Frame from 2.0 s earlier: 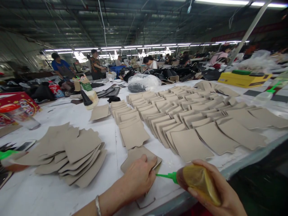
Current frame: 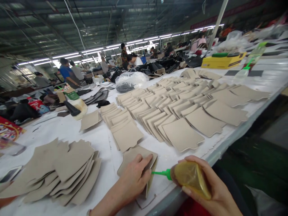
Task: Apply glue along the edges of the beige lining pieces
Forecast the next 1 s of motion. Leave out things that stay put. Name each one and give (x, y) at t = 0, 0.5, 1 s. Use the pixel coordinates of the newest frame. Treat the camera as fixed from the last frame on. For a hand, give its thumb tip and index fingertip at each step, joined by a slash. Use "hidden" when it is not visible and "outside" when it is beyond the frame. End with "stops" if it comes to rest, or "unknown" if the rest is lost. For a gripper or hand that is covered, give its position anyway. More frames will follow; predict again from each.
amber glue bottle with green nozzle: (190, 178) (192, 164) (193, 172)
right hand: (186, 181)/(188, 161) (185, 169)/(190, 151) (187, 173)/(190, 155)

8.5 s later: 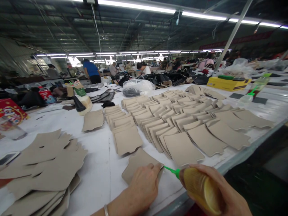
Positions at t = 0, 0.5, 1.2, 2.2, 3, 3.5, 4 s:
amber glue bottle with green nozzle: (201, 188) (202, 185) (201, 185) (197, 199) (200, 202) (197, 209) (199, 198)
right hand: (196, 192)/(197, 170) (194, 184)/(198, 166) (195, 182)/(198, 166) (192, 197)/(194, 176) (196, 205)/(197, 181) (193, 212)/(194, 185) (195, 199)/(197, 179)

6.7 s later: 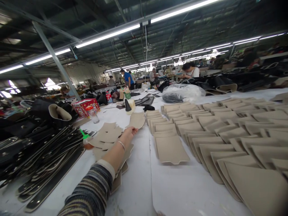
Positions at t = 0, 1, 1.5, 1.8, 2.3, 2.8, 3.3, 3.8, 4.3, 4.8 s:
beige lining piece: (137, 121) (136, 132) stops
beige lining piece: hidden (121, 154) (181, 198) outside (210, 215) (208, 212) (209, 211) (198, 202) (193, 196) (192, 195)
left hand: (136, 122)/(136, 123) (120, 149)/(119, 140) (173, 184)/(178, 195) outside outside/(214, 205) outside/(208, 203) (213, 215)/(213, 207) (214, 211)/(224, 207) (212, 211)/(222, 207) (213, 215)/(221, 208)

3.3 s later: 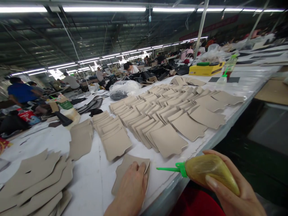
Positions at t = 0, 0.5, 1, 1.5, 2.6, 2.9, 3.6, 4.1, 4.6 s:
amber glue bottle with green nozzle: (210, 173) (186, 171) (181, 167) (177, 174) (179, 172) (178, 172) (179, 188) (179, 191) (177, 191)
left hand: (143, 174)/(146, 167) (143, 170)/(149, 162) (141, 172)/(149, 163) (142, 173)/(149, 164) (141, 177)/(148, 169) (141, 177)/(148, 169) (139, 178)/(146, 168) stops
right hand: (207, 174)/(207, 154) (179, 175)/(185, 153) (174, 171)/(178, 150) (173, 176)/(172, 156) (174, 171)/(176, 154) (173, 172)/(175, 156) (175, 193)/(175, 169) (175, 196)/(175, 170) (171, 194)/(174, 172)

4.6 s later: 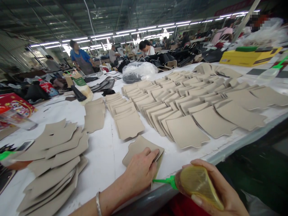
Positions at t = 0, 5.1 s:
amber glue bottle with green nozzle: (198, 185) (266, 178)
beige lining piece: (143, 155) (96, 120)
left hand: (154, 162)/(160, 153) (147, 157)/(154, 159)
right hand: (193, 187)/(195, 165) (278, 177)/(253, 160)

